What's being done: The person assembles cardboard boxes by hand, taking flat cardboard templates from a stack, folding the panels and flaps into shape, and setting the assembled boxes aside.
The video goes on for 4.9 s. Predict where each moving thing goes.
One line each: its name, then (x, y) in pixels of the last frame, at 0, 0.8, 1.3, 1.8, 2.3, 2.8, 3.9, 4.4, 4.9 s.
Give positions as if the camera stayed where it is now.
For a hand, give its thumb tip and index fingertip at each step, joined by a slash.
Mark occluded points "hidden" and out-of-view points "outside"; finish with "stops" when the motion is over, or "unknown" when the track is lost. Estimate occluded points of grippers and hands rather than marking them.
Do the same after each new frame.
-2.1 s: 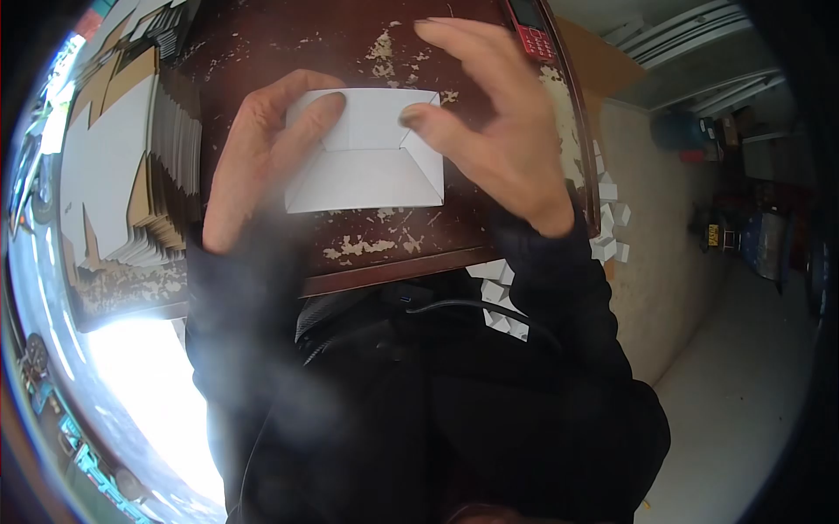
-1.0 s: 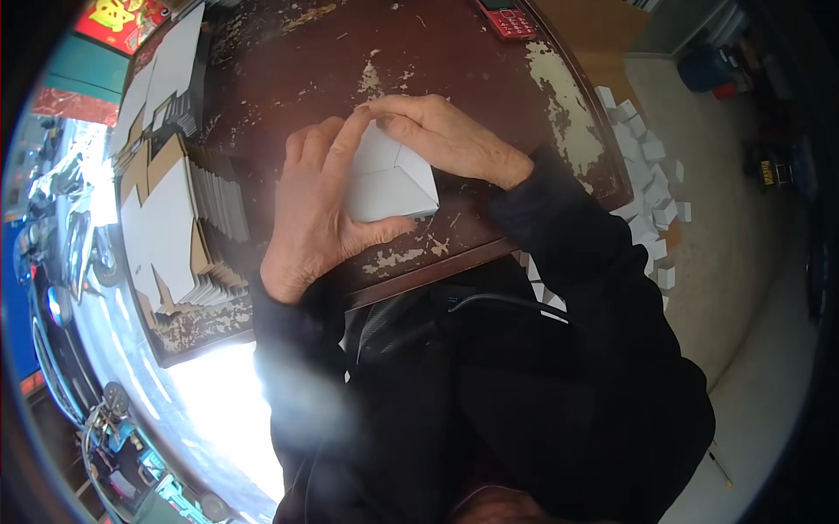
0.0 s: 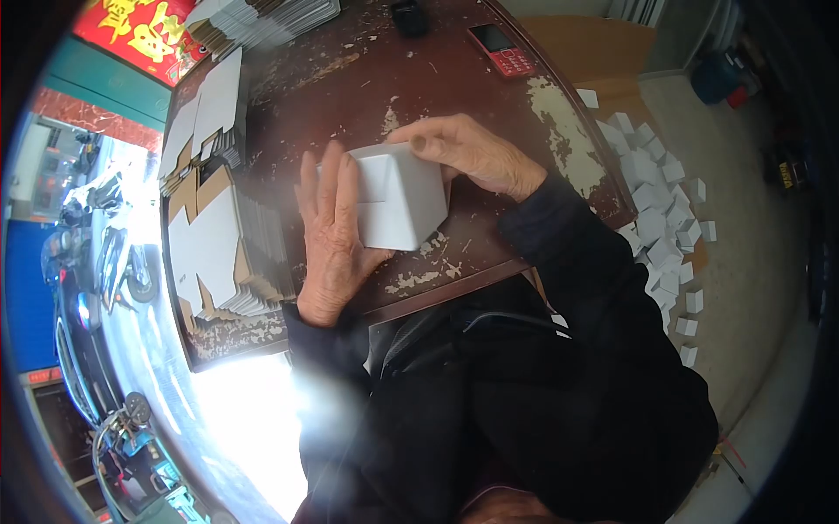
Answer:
white cardboard box: (397, 195) (368, 220) (343, 215) (342, 198) (354, 202) (373, 207) (371, 202) (364, 202) (364, 212)
left hand: (403, 235)/(359, 157) (330, 250)/(315, 214) (294, 238)/(311, 206) (281, 205)/(301, 179) (302, 217)/(312, 157) (335, 246)/(313, 156) (364, 247)/(314, 163) (350, 241)/(301, 168) (330, 249)/(302, 165)
right hand: (408, 160)/(396, 148) (397, 252)/(363, 198) (389, 266)/(360, 225) (403, 221)/(385, 212) (379, 244)/(369, 230) (370, 250)/(347, 212) (367, 197)/(340, 166) (351, 211)/(333, 177) (375, 236)/(346, 172)

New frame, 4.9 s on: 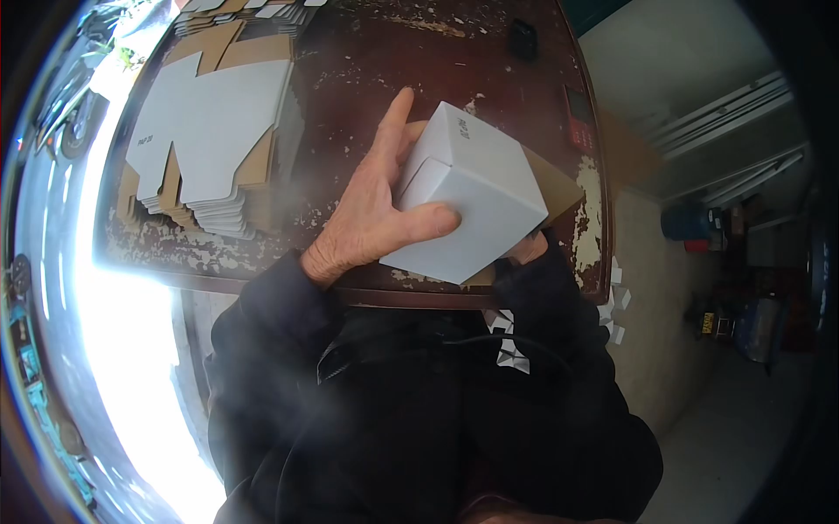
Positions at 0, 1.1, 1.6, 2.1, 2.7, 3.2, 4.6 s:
white cardboard box: (465, 193) (470, 193) (471, 196) (470, 198) (456, 179) (393, 164) (469, 202)
left hand: (452, 217)/(412, 99) (443, 175)/(432, 111) (440, 178)/(424, 121) (447, 197)/(433, 123) (433, 178)/(426, 133) (324, 128)/(351, 119) (438, 204)/(441, 119)
right hand: (458, 221)/(443, 138) (473, 163)/(449, 144) (473, 162)/(445, 146) (451, 181)/(433, 151) (435, 188)/(424, 150) (512, 251)/(509, 243) (434, 242)/(433, 181)

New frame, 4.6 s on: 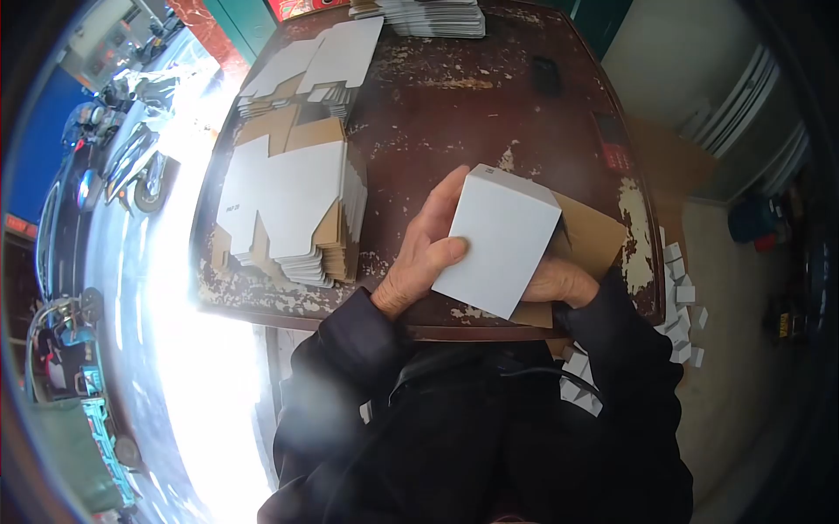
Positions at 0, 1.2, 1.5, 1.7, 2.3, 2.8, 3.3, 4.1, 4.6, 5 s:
white cardboard box: (505, 244) (509, 197) (529, 200) (511, 193) (508, 198) (508, 194) (505, 204) (505, 224) stops
left hand: (466, 249)/(468, 177) (479, 251)/(434, 161) (472, 243)/(452, 172) (478, 236)/(476, 194) (483, 207)/(480, 178) (484, 199)/(465, 137) (473, 204)/(472, 152) (485, 254)/(487, 194) (498, 271)/(510, 195) (498, 271)/(512, 191)
right hand: (484, 282)/(477, 229) (513, 247)/(490, 229) (511, 255)/(512, 250) (491, 247)/(488, 242) (534, 208)/(543, 185) (529, 204)/(561, 158) (527, 217)/(549, 155) (517, 267)/(519, 191) (518, 275)/(511, 185) (512, 269)/(511, 189)

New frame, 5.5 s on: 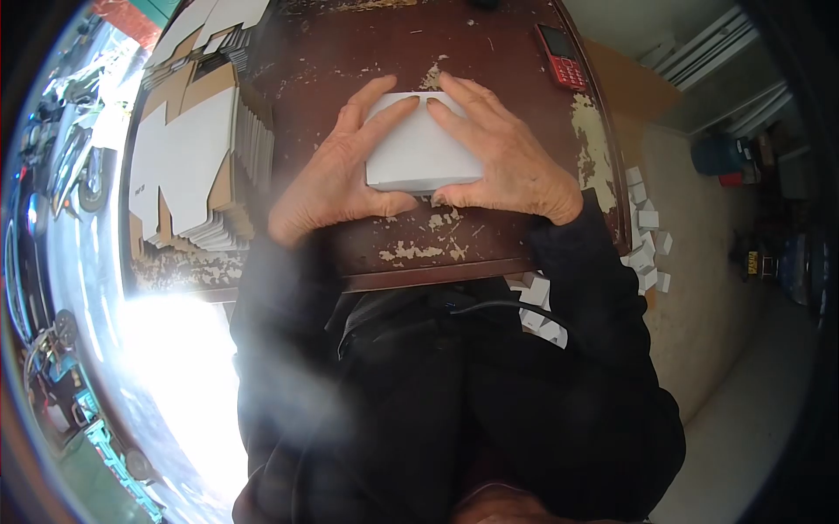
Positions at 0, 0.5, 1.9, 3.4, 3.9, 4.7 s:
white cardboard box: (423, 144) (424, 152) (429, 163) stops
left hand: (412, 201)/(419, 103) (407, 216)/(407, 103) (407, 220)/(389, 113) (391, 204)/(401, 139) (387, 203)/(399, 139) (381, 205)/(403, 136)
right hand: (450, 186)/(432, 105) (454, 185)/(430, 115) (462, 190)/(430, 133) (468, 201)/(419, 161) (490, 218)/(436, 167) (460, 216)/(430, 154)

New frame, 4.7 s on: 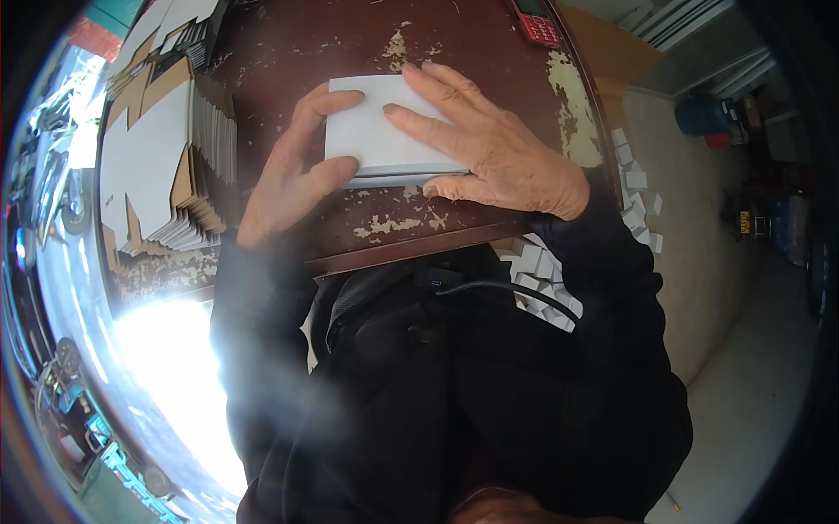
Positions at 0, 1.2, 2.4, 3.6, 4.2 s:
white cardboard box: (396, 131) (388, 129) (384, 74) (388, 81) (377, 83)
left hand: (346, 178)/(363, 102) (361, 138)/(371, 72) (382, 121)/(357, 36) (373, 98)/(321, 45) (350, 86)/(301, 36)
right hand: (434, 182)/(393, 117) (409, 189)/(370, 101) (385, 122)/(367, 35) (432, 68)/(423, 32) (422, 71)/(421, 26)

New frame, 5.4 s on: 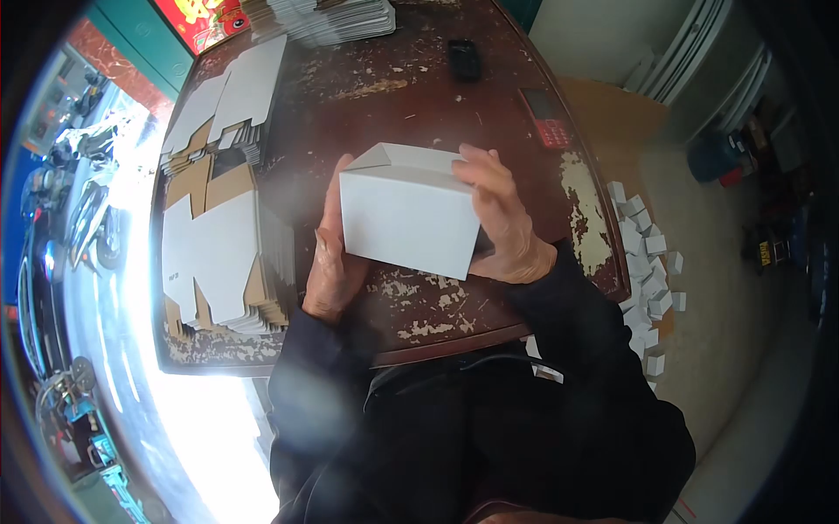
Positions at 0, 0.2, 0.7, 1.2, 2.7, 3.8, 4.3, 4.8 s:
flat cardboard box template: (210, 249) (210, 249) (210, 249) (210, 249) (210, 249) (212, 254) (228, 245) (226, 249)
left hand: (340, 230)/(338, 164) (368, 238)/(351, 173) (392, 251)/(339, 164) (403, 259)/(345, 166) (418, 257)/(417, 219) (427, 220)/(423, 204) (416, 233)/(413, 217) (423, 233)/(412, 204)
right hand: (443, 247)/(458, 181) (439, 247)/(440, 221) (457, 269)/(490, 131) (459, 263)/(462, 143) (472, 170)/(479, 121) (243, 257)/(230, 202) (251, 188)/(260, 162) (252, 180)/(253, 170)

